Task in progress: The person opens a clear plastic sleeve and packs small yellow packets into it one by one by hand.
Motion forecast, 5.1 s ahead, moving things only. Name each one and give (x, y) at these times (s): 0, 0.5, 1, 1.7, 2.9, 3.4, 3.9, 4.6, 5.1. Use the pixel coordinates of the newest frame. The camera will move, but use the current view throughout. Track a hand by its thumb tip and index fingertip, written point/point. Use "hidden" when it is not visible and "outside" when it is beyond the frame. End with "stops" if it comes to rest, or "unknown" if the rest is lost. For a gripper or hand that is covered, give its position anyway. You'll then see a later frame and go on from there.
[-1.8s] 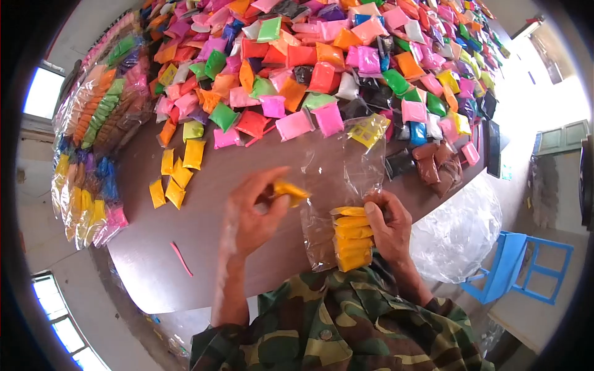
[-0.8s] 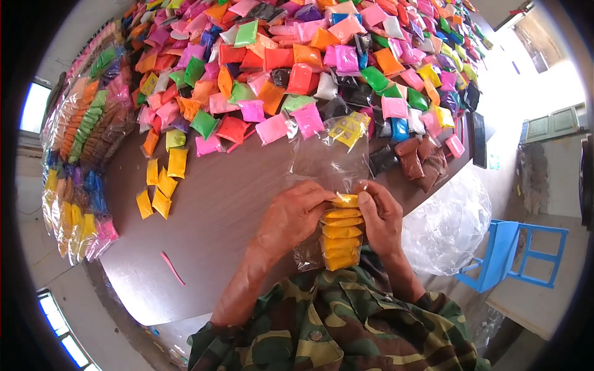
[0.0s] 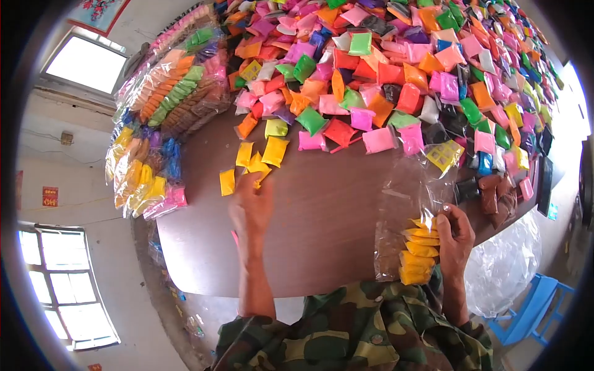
yellow packet: (425, 224) (427, 222) (427, 221) (433, 224) (435, 227) stops
yellow packet: (252, 181) (277, 210) (421, 201) (434, 212) (446, 216) (449, 220) (441, 220) stops
yellow packet: (227, 182) (227, 182) (227, 182) (227, 182) (227, 182) (227, 182) (227, 182) (241, 194) (377, 193)
left hand: (269, 180)/(261, 174) (269, 213)/(261, 200) (408, 205)/(406, 189) (419, 215)/(422, 202) (426, 222)/(435, 208) (427, 225)/(435, 215) (424, 220)/(428, 207) (237, 191)/(231, 183) (363, 196)/(362, 182)
right hand: (442, 218)/(445, 207) (441, 217)/(445, 207) (442, 218)/(443, 208) (456, 212)/(448, 207) (464, 206)/(462, 196) (453, 207)/(457, 196) stops

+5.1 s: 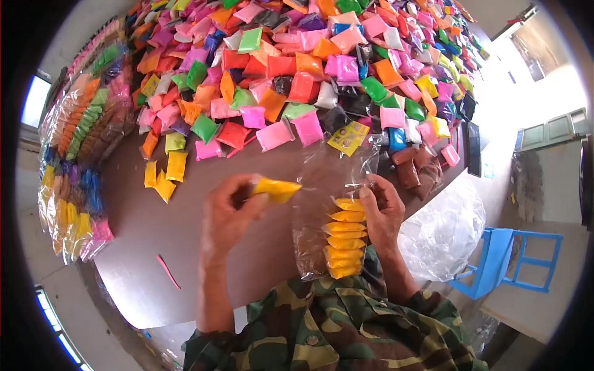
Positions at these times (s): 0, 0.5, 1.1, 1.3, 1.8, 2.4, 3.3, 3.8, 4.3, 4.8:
yellow packet: (276, 190) (351, 194) (354, 196) (359, 198) (355, 200) (347, 201) (318, 206) (319, 206) stops
yellow packet: (150, 173) (150, 173) (150, 173) (150, 173) (150, 173) (150, 173) (269, 202) (302, 197) (315, 193) (326, 195)
left hand: (261, 196)/(258, 182) (339, 197)/(341, 188) (338, 200)/(343, 191) (343, 201)/(348, 192) (341, 206)/(346, 195) (151, 183)/(139, 175) (266, 213)/(261, 195) (294, 207)/(292, 189) (296, 203)/(297, 191) (306, 203)/(313, 192)
right hand: (363, 189)/(369, 176) (374, 187)/(372, 177) (375, 189)/(371, 178) (374, 189)/(372, 179) (369, 190)/(372, 179) (369, 190)/(370, 179) (334, 193)/(335, 182) (336, 191)/(336, 182) (342, 183)/(339, 177) (342, 187)/(341, 178)

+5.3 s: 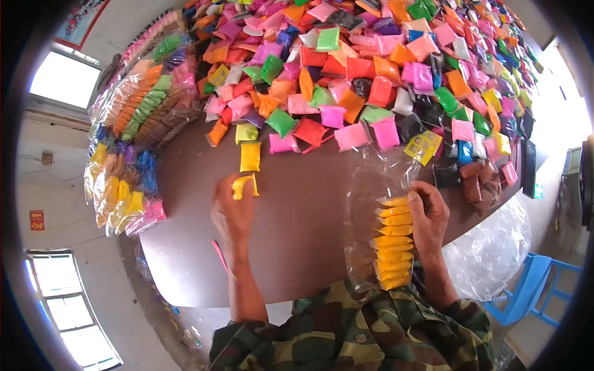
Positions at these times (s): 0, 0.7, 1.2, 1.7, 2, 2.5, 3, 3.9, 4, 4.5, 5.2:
yellow packet: (244, 186) (256, 191) (276, 209) (279, 222) (346, 201) (397, 196) (410, 196) (401, 197) (399, 197) (404, 197) (410, 198)
yellow packet: (250, 157) (250, 157) (250, 157) (250, 157) (250, 157) (250, 157) (250, 157) (250, 157) (250, 155) (270, 193) (384, 186)
left hand: (252, 184)/(239, 174) (251, 193)/(238, 182) (275, 218)/(260, 199) (274, 226)/(266, 207) (327, 208)/(327, 190) (371, 202)/(380, 191) (382, 200)/(392, 192) (299, 171)/(290, 165) (255, 158)/(243, 152) (268, 198)/(260, 184) (375, 193)/(374, 180)
right hand: (412, 194)/(413, 185) (410, 195)/(411, 186) (409, 195)/(411, 187) (410, 195)/(412, 187) (410, 194)/(411, 186) (413, 193)/(414, 185) (423, 183)/(419, 171) stops

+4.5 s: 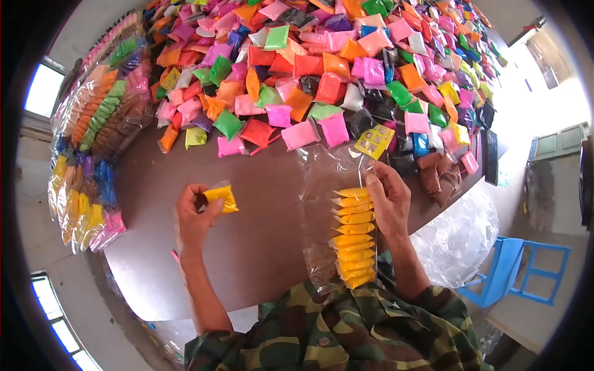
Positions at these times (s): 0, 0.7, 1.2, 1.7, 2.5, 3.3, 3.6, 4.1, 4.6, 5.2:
yellow packet: (221, 198) (335, 183) (351, 182) (356, 179) (355, 179) (311, 216) (294, 225) hidden hidden hidden
left hand: (219, 203)/(211, 188) (325, 191)/(323, 177) (333, 188)/(336, 175) (336, 182)/(342, 172) (324, 291)/(314, 263) (204, 239)/(204, 232) (192, 227)/(189, 218) (214, 267)/(200, 252) (224, 268)/(210, 256) (217, 269)/(210, 257)
right hand: (370, 178)/(369, 165) (371, 177)/(370, 164) (373, 177)/(372, 164) (377, 175)/(374, 164) (371, 173)/(375, 166) (328, 219)/(336, 201) (327, 233)/(330, 226) (235, 251)/(224, 237) (204, 244)/(209, 242) (222, 255)/(213, 255)

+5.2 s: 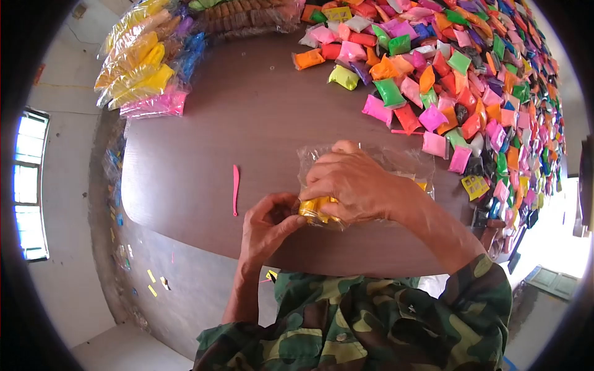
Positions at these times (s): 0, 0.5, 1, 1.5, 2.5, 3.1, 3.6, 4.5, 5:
left hand: (303, 217)/(296, 199) (299, 213)/(294, 198) (297, 210)/(292, 197) (300, 208)/(295, 198) (340, 215)/(335, 186) (359, 210)/(359, 196) (355, 191)/(354, 167) (379, 222)/(382, 209) (357, 252)/(378, 212)
right hand: (326, 206)/(311, 200) (325, 204)/(315, 204) (333, 183)/(327, 171) (364, 179)/(361, 168) (409, 196)/(414, 177) (393, 242)/(431, 206) (389, 249)/(425, 212) (391, 244)/(426, 209) (397, 238)/(431, 207)

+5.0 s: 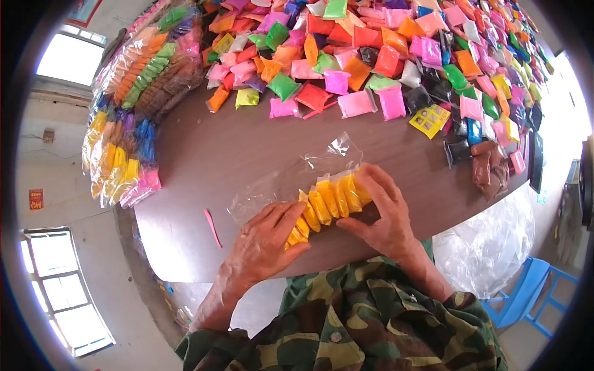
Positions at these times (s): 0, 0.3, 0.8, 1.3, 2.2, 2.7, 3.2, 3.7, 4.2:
left hand: (305, 247)/(302, 204) (312, 245)/(304, 193) (310, 249)/(301, 202) (331, 243)/(323, 192) (323, 202)/(322, 195) (262, 207)/(250, 183) (253, 257)/(228, 222) (262, 254)/(251, 222) (259, 258)/(239, 218)
right hand: (345, 219)/(360, 174) (362, 195)/(367, 169) (357, 188)/(353, 185) (355, 183)/(350, 179) (349, 191)/(347, 186) (354, 194)/(356, 188) stops

